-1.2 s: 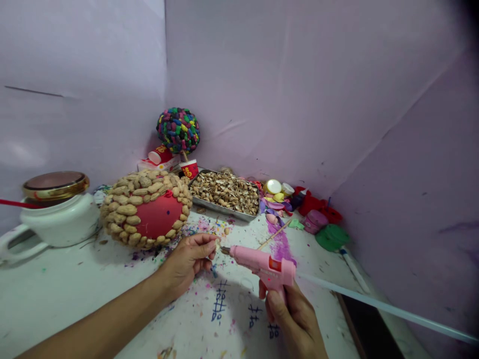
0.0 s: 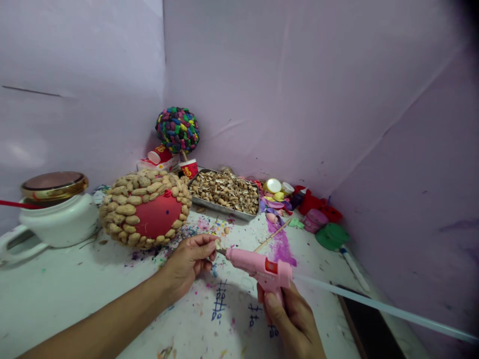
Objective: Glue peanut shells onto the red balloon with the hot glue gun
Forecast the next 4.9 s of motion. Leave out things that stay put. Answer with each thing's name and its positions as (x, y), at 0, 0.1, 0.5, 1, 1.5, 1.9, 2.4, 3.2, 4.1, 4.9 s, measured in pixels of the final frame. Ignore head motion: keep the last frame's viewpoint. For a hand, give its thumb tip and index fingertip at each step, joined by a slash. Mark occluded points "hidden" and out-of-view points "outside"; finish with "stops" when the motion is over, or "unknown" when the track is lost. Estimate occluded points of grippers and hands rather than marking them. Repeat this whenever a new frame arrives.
pink hot glue gun: (263, 269) (264, 269) (265, 267) (264, 268) (266, 266) (291, 244) (281, 237) (272, 238) stops
red balloon covered with peanut shells: (145, 208) (145, 208) (145, 208) (145, 208) (145, 208) (145, 208) (145, 208) (149, 214) (177, 232) (180, 236)
single peanut shell: (217, 243) (217, 242) (216, 239) (216, 239) (215, 238) (215, 236) (215, 237) (67, 189) (139, 174) hidden
left hand: (220, 244)/(217, 242) (220, 244)/(217, 243) (217, 241)/(213, 242) (218, 244)/(214, 243) (217, 242)/(212, 243) (215, 240)/(212, 238) (218, 243)/(217, 242) (70, 192)/(68, 187) (140, 175)/(142, 174) (134, 227)/(141, 218)
right hand: (268, 294)/(260, 294) (269, 294)/(261, 295) (270, 293)/(261, 285) (270, 294)/(262, 281) (271, 288)/(263, 288) (282, 261)/(285, 258) (286, 250)/(288, 252) (188, 193)/(177, 196) (203, 226)/(222, 195) (198, 241)/(220, 209)

